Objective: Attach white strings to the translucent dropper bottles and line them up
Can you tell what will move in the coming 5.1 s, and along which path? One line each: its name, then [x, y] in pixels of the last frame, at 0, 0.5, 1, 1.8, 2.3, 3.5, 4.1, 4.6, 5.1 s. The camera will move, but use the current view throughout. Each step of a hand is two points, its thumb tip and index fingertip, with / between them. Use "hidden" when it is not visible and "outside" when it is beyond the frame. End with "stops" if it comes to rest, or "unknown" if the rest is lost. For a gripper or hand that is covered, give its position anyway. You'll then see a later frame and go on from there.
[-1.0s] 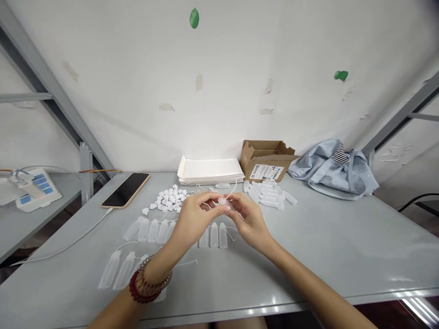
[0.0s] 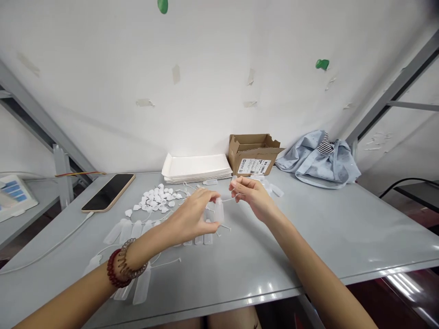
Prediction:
translucent dropper bottle: [219, 211] [215, 230] stops
translucent dropper bottle: [210, 182] [210, 182] [210, 182] [209, 182] [210, 182] [211, 190] [217, 187] [218, 189] [228, 203]
white string: [227, 199] [225, 218] [223, 220] [226, 220] [226, 220] [226, 220] [226, 220] [226, 220] hidden
white string: hidden hidden hidden hidden [195, 181] [215, 177] [225, 176] [227, 178] [232, 188]
left hand: [219, 221]/[222, 202] [215, 240]/[219, 223] [215, 240]/[219, 220] [179, 182]/[183, 182] [184, 182]/[186, 189] [211, 187]/[211, 188] [220, 201]/[219, 176] [222, 198]/[222, 179] [230, 211]/[231, 192]
right hand: [232, 183]/[232, 190] [230, 214]/[230, 213] [229, 215]/[230, 217] [217, 182]/[210, 180] [216, 186]/[213, 186] [213, 196]/[211, 191] [217, 192]/[214, 188] [233, 181]/[229, 185] [228, 192]/[225, 197]

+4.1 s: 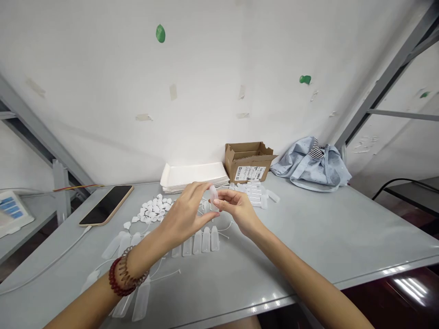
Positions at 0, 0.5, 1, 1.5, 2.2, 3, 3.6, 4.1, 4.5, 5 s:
translucent dropper bottle: [214, 196] [215, 198] [226, 211] [224, 239] stops
translucent dropper bottle: hidden hidden hidden hidden [238, 197] [232, 196] [226, 190] [226, 188] [226, 190] [224, 191]
white string: [221, 186] [223, 187] [228, 196] [228, 225] [235, 224] stops
white string: hidden hidden hidden hidden hidden [206, 205] [215, 179] [221, 178] [226, 183] [223, 183]
left hand: [217, 209]/[216, 186] [219, 207]/[218, 188] [228, 219]/[227, 201] [228, 252]/[224, 232] [227, 243]/[222, 219] [210, 197]/[210, 201] [208, 176]/[207, 178] [217, 179]/[215, 175] [224, 188]/[226, 189] [222, 183]/[222, 191]
right hand: [214, 201]/[211, 197] [229, 190]/[225, 193] [225, 200]/[222, 205] [227, 230]/[229, 234] [241, 198]/[240, 203] [232, 200]/[232, 198] [224, 192]/[224, 188] [225, 192]/[224, 184] stops

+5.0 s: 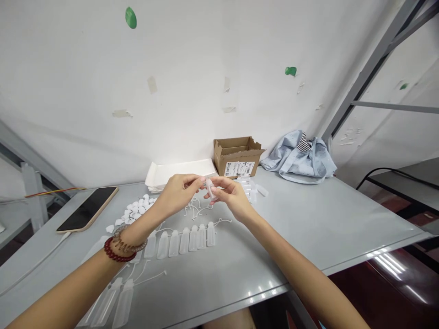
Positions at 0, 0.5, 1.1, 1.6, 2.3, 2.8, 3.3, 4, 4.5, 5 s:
translucent dropper bottle: [210, 188] [212, 191] [213, 198] [221, 226] [222, 233] stops
white string: [210, 180] [216, 182] [217, 182] [227, 219] [233, 226] stops
white string: hidden hidden hidden hidden hidden hidden hidden [211, 208] [201, 206] [216, 214]
left hand: [207, 180]/[208, 188] [215, 199]/[213, 183] [215, 206]/[212, 194] [221, 235]/[218, 225] [224, 244]/[216, 236] [211, 211]/[203, 216] [208, 206]/[211, 204] [208, 207]/[210, 212] [202, 200]/[205, 203] [213, 208]/[214, 212]
right hand: [211, 189]/[207, 183] [213, 187]/[208, 183] [220, 191]/[218, 186] [231, 218]/[229, 219] [229, 202]/[228, 206] [230, 189]/[221, 185] [223, 190]/[217, 191] [223, 190]/[216, 192] [216, 190]/[210, 187] [219, 187]/[217, 181]

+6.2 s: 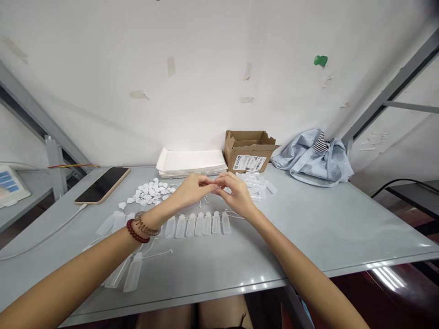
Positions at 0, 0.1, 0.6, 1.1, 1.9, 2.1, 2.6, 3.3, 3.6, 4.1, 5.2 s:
translucent dropper bottle: [219, 186] [218, 187] [219, 188] [213, 198] [197, 211] [195, 212] [188, 221] [145, 273] [144, 275] [144, 273] [146, 269]
white string: [213, 183] [213, 183] [219, 171] [216, 174] [214, 192] [209, 191] [204, 198] [167, 248] stops
left hand: [217, 186]/[218, 192] [217, 187]/[215, 195] [211, 185]/[211, 181] [216, 208]/[214, 187] [204, 220]/[201, 198] [200, 220]/[200, 197] [192, 229]/[197, 207] [146, 283]/[164, 258] [142, 289]/[163, 262] [140, 285]/[162, 258] [197, 190]/[197, 195]
right hand: [214, 188]/[213, 187] [212, 189]/[212, 189] [220, 180]/[222, 181] [214, 188]/[212, 182] [202, 197]/[195, 199] [200, 201]/[193, 202] [194, 208]/[187, 212] [213, 191]/[208, 194] [216, 188]/[213, 190] [226, 180]/[223, 181] [238, 186]/[238, 185]

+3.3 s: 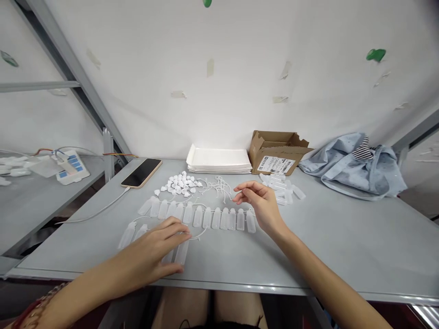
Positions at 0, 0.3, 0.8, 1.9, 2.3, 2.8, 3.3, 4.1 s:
translucent dropper bottle: hidden hidden hidden [264, 182] [253, 183] [242, 187] [245, 189] [244, 191]
white string: hidden hidden hidden [223, 186] [231, 171] [243, 178] [244, 178] [250, 181]
left hand: [178, 262]/[194, 243] [174, 267]/[193, 247] [173, 263]/[191, 243] [223, 186]/[222, 190] [228, 176]/[225, 176] [240, 185]/[237, 181] [243, 187]/[240, 183] [243, 189]/[239, 187]
right hand: [243, 188]/[238, 190] [247, 186]/[243, 187] [257, 179]/[254, 179] [263, 187]/[262, 186] [253, 187]/[252, 180] [241, 192]/[239, 185] [244, 190]/[243, 184] [244, 192]/[243, 185]

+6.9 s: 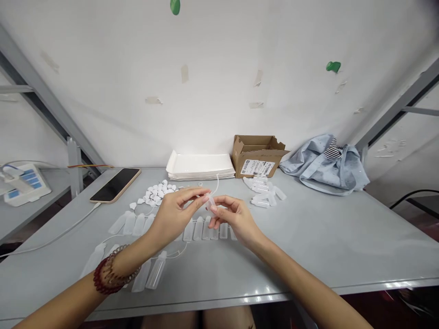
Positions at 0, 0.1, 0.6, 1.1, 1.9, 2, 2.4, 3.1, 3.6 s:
translucent dropper bottle: [212, 207] [211, 203] [208, 212] [207, 225] [174, 279] [172, 280] [168, 278] stops
white string: [217, 185] [215, 187] [210, 191] [220, 200] [195, 246] [192, 248] [189, 254] stops
left hand: [209, 198]/[211, 192] [211, 207]/[211, 191] [206, 220]/[212, 199] [204, 229]/[213, 208] [163, 290]/[188, 257] [160, 291]/[186, 259] [156, 290]/[181, 261] [158, 292]/[177, 248] [197, 200]/[197, 204]
right hand: [212, 206]/[209, 205] [212, 206]/[210, 205] [209, 209]/[209, 211] [209, 209]/[206, 217] [186, 259]/[184, 265] [186, 260]/[186, 267] [184, 268]/[200, 281] [224, 200]/[228, 212] [257, 190]/[256, 188]

